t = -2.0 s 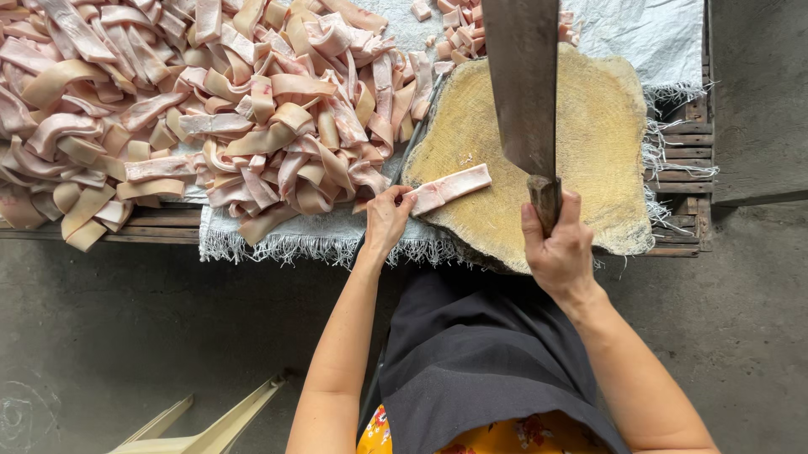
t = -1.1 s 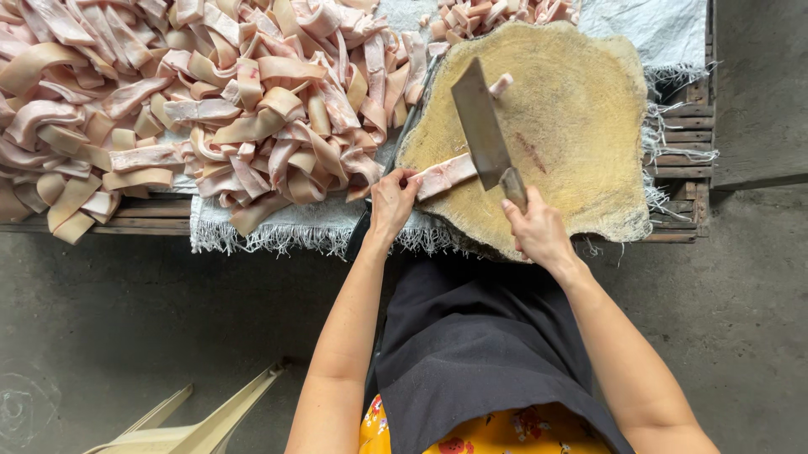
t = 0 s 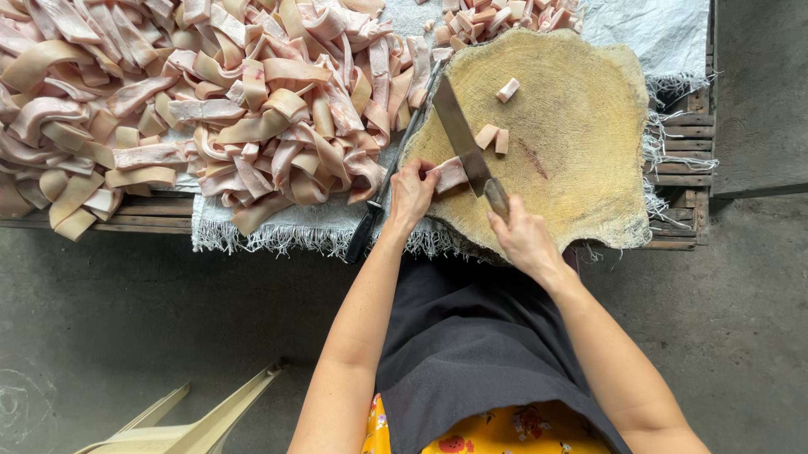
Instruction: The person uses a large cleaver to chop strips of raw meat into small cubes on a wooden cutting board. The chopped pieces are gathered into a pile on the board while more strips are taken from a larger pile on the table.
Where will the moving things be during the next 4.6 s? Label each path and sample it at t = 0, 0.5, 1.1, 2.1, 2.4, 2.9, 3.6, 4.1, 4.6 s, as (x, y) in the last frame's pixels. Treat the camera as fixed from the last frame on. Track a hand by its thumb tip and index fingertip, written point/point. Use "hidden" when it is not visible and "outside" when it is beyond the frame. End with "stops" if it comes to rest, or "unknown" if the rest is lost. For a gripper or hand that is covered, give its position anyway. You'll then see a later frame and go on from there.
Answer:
large steel cleaver: (465, 141) (454, 145) (484, 128) (535, 118) (445, 146) (527, 135) (530, 138) (531, 139) (504, 129)
narrow pink pork strip: hidden hidden hidden hidden hidden (426, 124) (463, 171) (482, 177) (447, 171)
left hand: (435, 171)/(431, 168) (436, 167)/(430, 163) (456, 180)/(445, 154) (387, 144)/(381, 121) (394, 132)/(379, 110) (435, 131)/(445, 121) (454, 200)/(475, 176) (460, 204)/(443, 190) (409, 180)/(403, 176)
right hand: (493, 214)/(502, 216) (480, 218)/(495, 205) (502, 208)/(513, 199) (538, 193)/(541, 193) (473, 224)/(483, 214) (530, 206)/(544, 204) (531, 209)/(546, 208) (530, 212)/(544, 210) (520, 205)/(534, 193)

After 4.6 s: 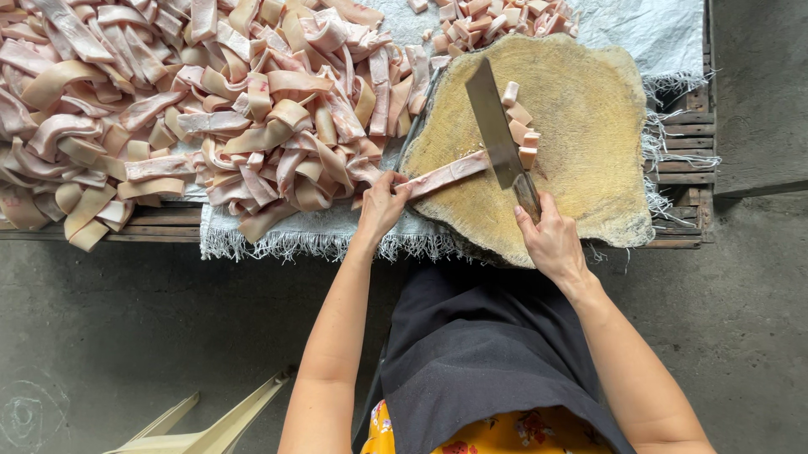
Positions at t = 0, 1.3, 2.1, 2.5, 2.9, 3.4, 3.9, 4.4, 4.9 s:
large steel cleaver: (497, 132) (525, 89) (475, 140) (544, 90) (494, 137) (562, 108) (463, 158) (515, 142) (514, 142)
narrow pink pork strip: (444, 175) (456, 173) (469, 175) (472, 175) (463, 180) (457, 174) hidden hidden hidden
long pink pork strip: (379, 88) (379, 88) (379, 88) (379, 88) (379, 88) (379, 88) (379, 88) (383, 74) (428, 172)
left hand: (407, 185)/(402, 182) (440, 176)/(435, 171) (454, 175)/(451, 172) (455, 166)/(453, 163) (460, 179)/(457, 174) (474, 114)/(452, 94) (381, 131)/(372, 113) (385, 84)/(391, 79) (412, 135)/(396, 123)
right hand: (516, 205)/(529, 194) (532, 188)/(545, 183) (492, 211)/(511, 204) (531, 197)/(542, 197) (515, 206)/(518, 213) (550, 201)/(555, 210) (491, 228)/(503, 222) (526, 211)/(542, 210) (524, 213)/(541, 212)

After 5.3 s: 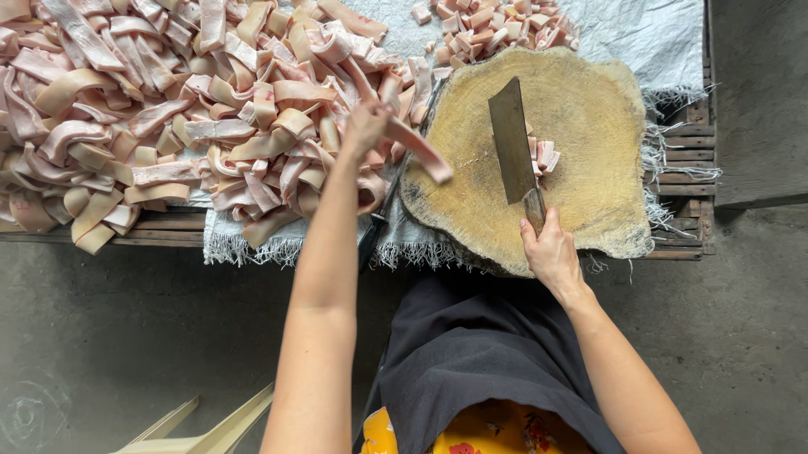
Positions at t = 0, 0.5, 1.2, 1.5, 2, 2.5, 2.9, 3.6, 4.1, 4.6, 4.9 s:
large steel cleaver: (514, 149) (514, 149) (517, 147) (517, 145) (514, 147) (514, 149) (510, 156) (487, 151) (477, 152) (468, 157) (520, 98)
long pink pork strip: (415, 146) (394, 149) (402, 111) (398, 114) (392, 120) (469, 190) (457, 192) (445, 197) (445, 190) (452, 190) (461, 186)
left hand: (390, 109)/(389, 120) (386, 39)/(387, 58) (407, 133)/(404, 121) (399, 168)/(406, 146) (391, 117)/(395, 115) (441, 209)/(441, 194) (418, 198)/(415, 189) (412, 195)/(409, 188) (420, 198)/(416, 194) (432, 190)/(428, 186) (445, 188)/(441, 182)
right hand: (523, 219)/(541, 214) (523, 220)/(541, 218) (524, 218)/(541, 217) (524, 217)/(540, 217) (522, 218)/(538, 216) (522, 219)/(540, 214) (526, 226)/(541, 221) (514, 223)/(524, 213) (502, 221)/(511, 213) (496, 226)/(507, 223) (523, 204)/(533, 196)

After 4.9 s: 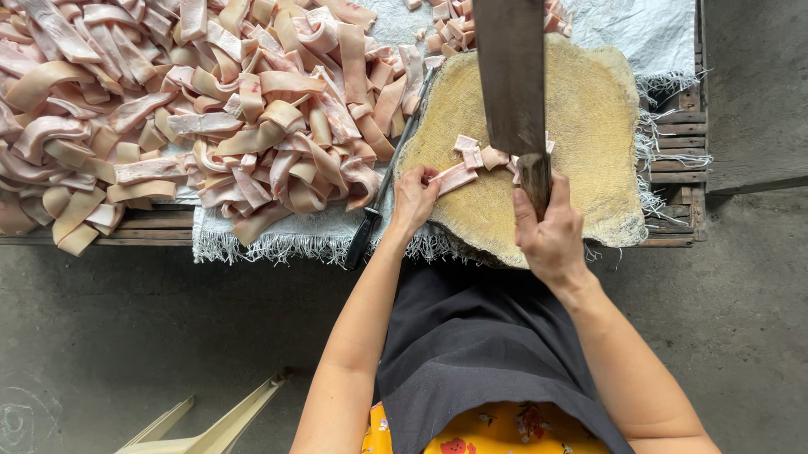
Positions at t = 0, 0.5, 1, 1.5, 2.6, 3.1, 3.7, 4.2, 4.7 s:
large steel cleaver: (514, 86) (481, 94) (472, 126) (465, 154) (504, 138) (504, 139) (492, 89) (510, 78) (495, 85)
wide pork strip with tan skin: (353, 62) (353, 62) (353, 62) (356, 52) (455, 216) (443, 172) stops
left hand: (437, 180)/(433, 174) (439, 175)/(438, 170) (416, 171)/(414, 161) (366, 98)/(347, 78) (401, 186)/(410, 157) (407, 160)/(406, 155) (408, 180)/(404, 174) (411, 176)/(408, 173) (420, 175)/(417, 172)
right hand: (518, 195)/(528, 186) (507, 201)/(519, 184) (494, 204)/(500, 197) (497, 222)/(510, 214) (517, 211)/(535, 202) (515, 209)/(531, 205) (506, 200)/(517, 187) (521, 183)/(529, 173) (517, 187)/(529, 174)

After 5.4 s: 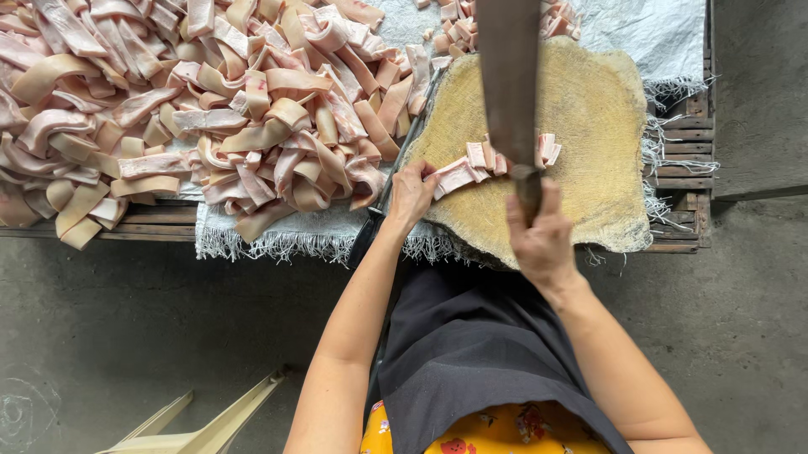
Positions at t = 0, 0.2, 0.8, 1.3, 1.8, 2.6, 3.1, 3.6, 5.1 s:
large steel cleaver: (511, 91) (461, 144) (454, 149) (486, 145) (445, 146) (484, 151) (506, 144) (501, 141) (518, 87)
slim pinkish-tan pork strip: (376, 130) (376, 130) (376, 130) (376, 130) (376, 130) (372, 119) (386, 130) (450, 167) (458, 176)
left hand: (438, 173)/(432, 171) (436, 175)/(432, 172) (436, 173)/(430, 170) (438, 170)/(441, 164) (431, 166)/(425, 157) (393, 141)/(397, 127) (385, 125)/(376, 104) (425, 176)/(416, 165) (442, 177)/(438, 169)
right hand: (513, 200)/(525, 193) (489, 218)/(505, 211) (488, 220)/(500, 214) (505, 220)/(518, 215) (474, 212)/(490, 207) (514, 222)/(527, 217) (519, 217)/(536, 212) (520, 210)/(537, 209) (518, 194)/(528, 188)

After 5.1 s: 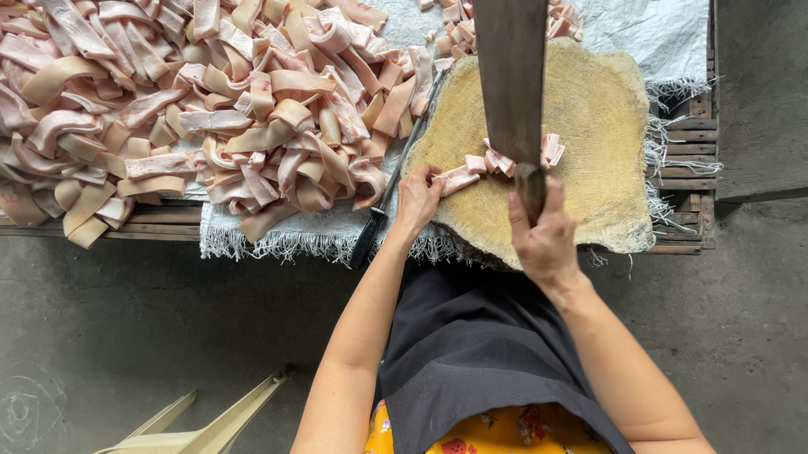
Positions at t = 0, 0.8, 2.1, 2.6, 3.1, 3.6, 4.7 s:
large steel cleaver: (514, 91) (453, 152) (513, 146) (513, 144) (515, 145) (505, 116) (474, 142)
long tan and white pork strip: (293, 116) (293, 116) (289, 109) (252, 85) (442, 116) (441, 180) (433, 187)
left hand: (440, 180)/(436, 172) (443, 176)/(437, 167) (297, 103)/(281, 75) (259, 86)/(252, 75) (386, 117)/(376, 105) (405, 194)/(400, 183) (406, 191)/(398, 185)
right hand: (515, 196)/(525, 190) (484, 221)/(499, 210) (526, 212)/(539, 216) (526, 214)/(541, 216) (526, 213)/(542, 218) (527, 202)/(542, 193) (503, 210)/(513, 213)

